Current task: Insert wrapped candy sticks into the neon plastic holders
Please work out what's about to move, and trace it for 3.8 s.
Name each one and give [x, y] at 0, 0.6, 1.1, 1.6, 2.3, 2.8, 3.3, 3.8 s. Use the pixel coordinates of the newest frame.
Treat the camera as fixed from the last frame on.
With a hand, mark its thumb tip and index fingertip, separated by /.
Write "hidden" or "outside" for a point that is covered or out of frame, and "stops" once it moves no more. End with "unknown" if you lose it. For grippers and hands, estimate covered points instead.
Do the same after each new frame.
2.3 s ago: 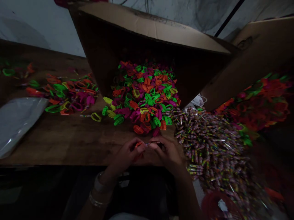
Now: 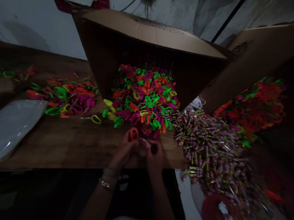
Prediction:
orange plastic holder: [134, 134] [141, 146] [138, 147] [106, 115] hidden hidden hidden hidden
wrapped candy stick: [145, 142] [152, 144] [150, 146] hidden hidden hidden hidden hidden
green plastic holder: [119, 123] [119, 123] [119, 123] [119, 123] [127, 123] [142, 139] [140, 142] [140, 143]
wrapped candy stick: hidden hidden hidden hidden hidden [149, 134] [150, 141] [149, 141]
left hand: [141, 140]/[137, 129] [148, 152]/[147, 145] [147, 147]/[145, 151] [100, 115]/[110, 116] [126, 127]/[123, 127] [146, 142]/[146, 134] [146, 147]/[144, 140] [148, 145]/[144, 141]
right hand: [147, 142]/[148, 143] [157, 144]/[155, 141] [154, 143]/[148, 145] [155, 141]/[157, 128] [174, 123]/[172, 122] [149, 137]/[148, 132] [154, 139]/[150, 138] [154, 139]/[148, 139]

